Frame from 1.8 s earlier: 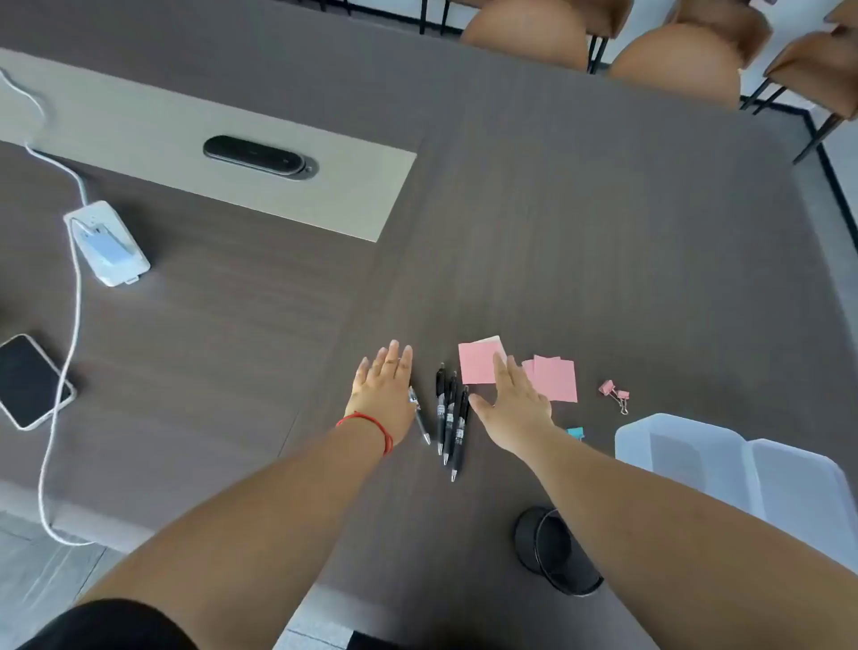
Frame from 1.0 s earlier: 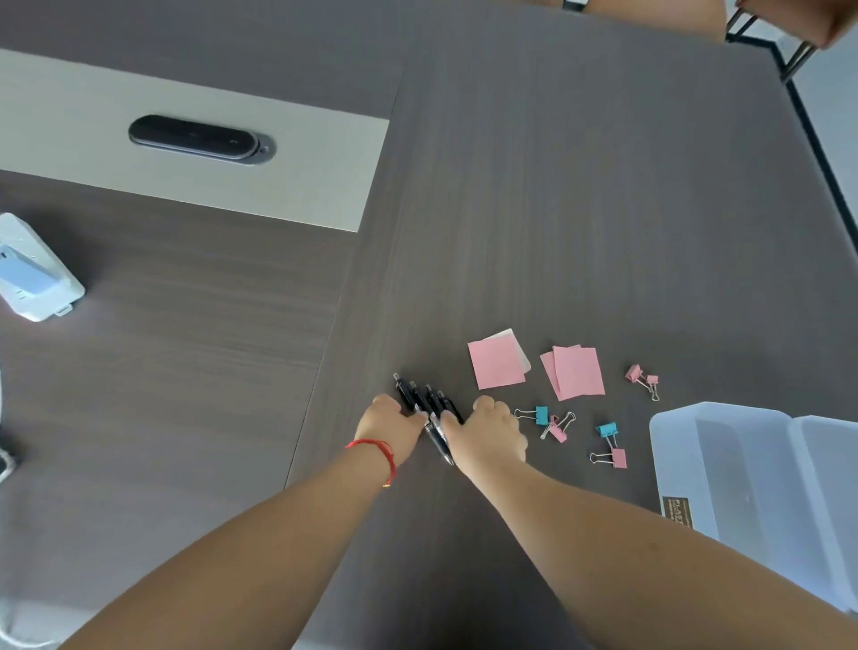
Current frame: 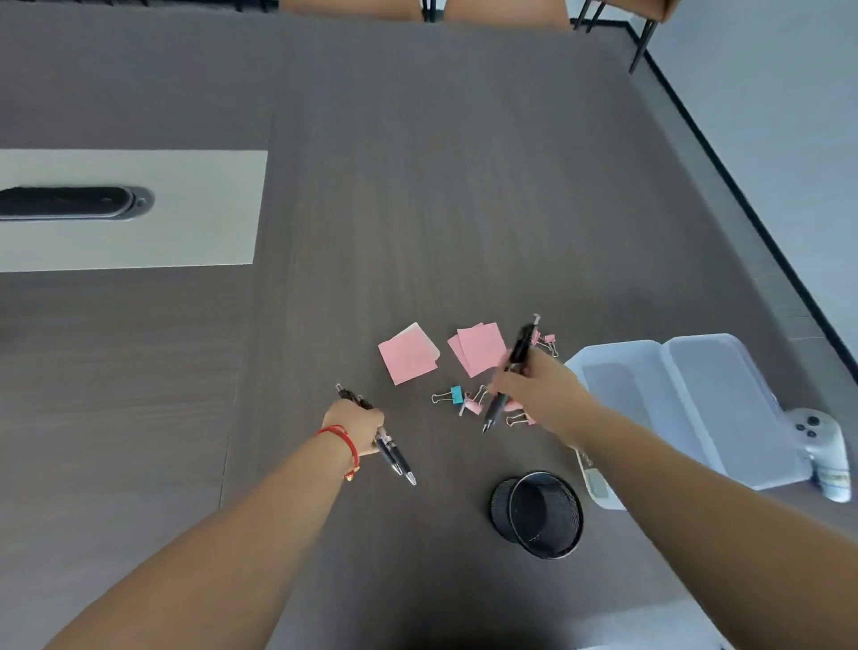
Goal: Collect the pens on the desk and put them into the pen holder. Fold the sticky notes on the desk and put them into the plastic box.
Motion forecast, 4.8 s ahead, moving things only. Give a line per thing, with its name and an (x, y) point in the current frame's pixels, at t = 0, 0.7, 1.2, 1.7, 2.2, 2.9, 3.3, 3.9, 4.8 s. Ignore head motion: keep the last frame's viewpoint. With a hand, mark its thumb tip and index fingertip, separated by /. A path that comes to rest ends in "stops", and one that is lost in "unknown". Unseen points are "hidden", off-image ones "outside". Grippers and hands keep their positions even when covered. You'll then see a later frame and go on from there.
bunch of black pens: (377, 434) (505, 478) (510, 496) (524, 516) stops
bunch of black pens: (511, 371) (586, 505) (574, 514) (553, 516) stops
pink sticky notes with white sheet: (408, 354) (408, 354) (408, 354) (408, 354) (414, 350) (417, 347) (431, 339) (457, 334) (640, 381)
pink sticky notes: (477, 348) (477, 348) (477, 348) (477, 348) (479, 349) (470, 348) (444, 338) (464, 334) (642, 382)
left hand: (375, 423)/(379, 423) (524, 498)/(543, 489) (534, 517)/(541, 492) (424, 372)/(387, 349) (412, 355)/(370, 347) (412, 351)/(392, 345) (437, 349)/(437, 331) (458, 341)/(454, 329) (629, 380)/(629, 369)
right hand: (500, 381)/(501, 380) (568, 503)/(560, 478) (553, 523)/(571, 464) (589, 378)/(587, 362) (502, 345)/(505, 338) (490, 342)/(492, 344) (452, 330)/(448, 328) (478, 326)/(481, 323) (681, 372)/(668, 373)

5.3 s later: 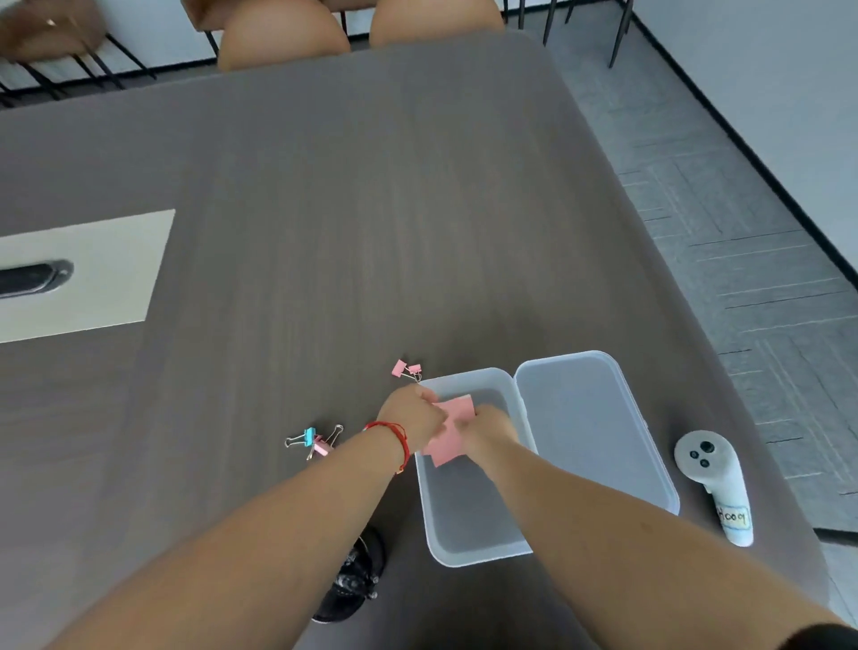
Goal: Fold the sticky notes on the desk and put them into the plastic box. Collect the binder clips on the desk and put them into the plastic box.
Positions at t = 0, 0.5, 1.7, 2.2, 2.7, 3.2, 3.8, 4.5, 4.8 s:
pink binder clip: (323, 445) (323, 445) (323, 445) (323, 445) (323, 445) (323, 445) (318, 452) (313, 462) (274, 433)
blue binder clip: (371, 433) (371, 433) (371, 433) (371, 433) (371, 433) (371, 433) (367, 443) (362, 456) (357, 435)
small pink binder clip: (399, 369) (399, 369) hidden (335, 424) (329, 419) (395, 455) (485, 503) stops
small pink binder clip: (414, 370) (414, 370) (401, 371) (426, 341) (461, 419) (502, 509) stops
left hand: (440, 417)/(444, 403) (315, 403)/(327, 412) (311, 444)/(324, 431) (309, 433)/(316, 430) (309, 431)/(321, 425) (476, 487)/(474, 481) (421, 384)/(415, 374) (308, 460)/(309, 457) (278, 431)/(273, 432)
right hand: (461, 421)/(465, 418) (434, 343)/(438, 347) (401, 373)/(394, 376) (418, 350)/(407, 341) (464, 498)/(469, 476) (519, 540)/(498, 506) (495, 497)/(480, 481) (375, 452)/(362, 428) (361, 443)/(356, 432)

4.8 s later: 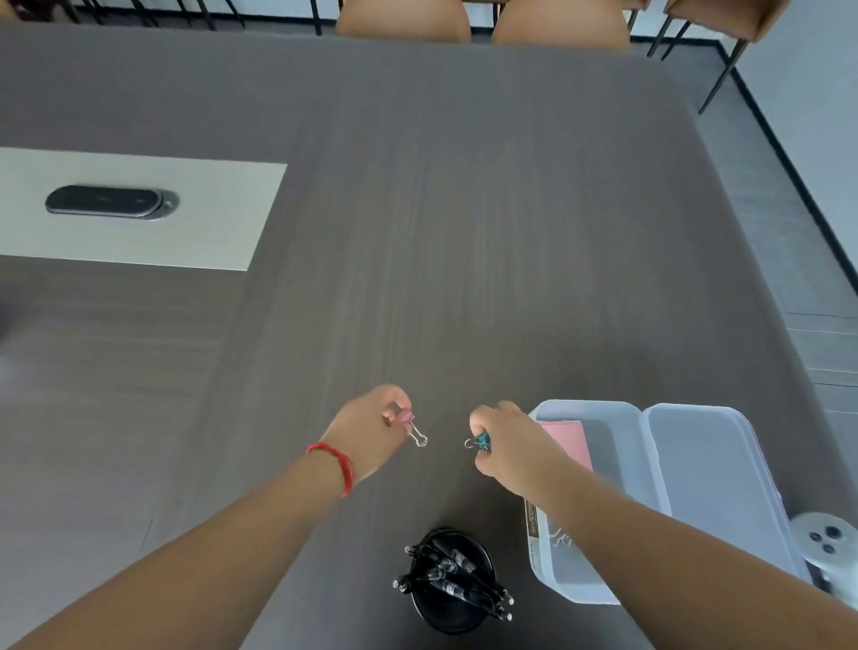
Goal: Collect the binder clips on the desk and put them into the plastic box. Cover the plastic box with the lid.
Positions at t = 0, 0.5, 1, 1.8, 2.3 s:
pink binder clip: (408, 421) (489, 467) (560, 507) (560, 507) hidden
blue binder clip: (481, 441) (527, 487) (571, 531) (571, 531) hidden
translucent plastic box lid: (721, 485) (721, 485) (721, 485) (765, 511) (612, 499)
left hand: (409, 419)/(409, 420) (574, 508)/(588, 496) (603, 481)/(606, 464) (534, 492)/(522, 472) (473, 462)/(462, 448)
right hand: (488, 451)/(482, 437) (602, 544)/(586, 530) (681, 539)/(671, 513) (840, 574)/outside (554, 566)/(553, 504)

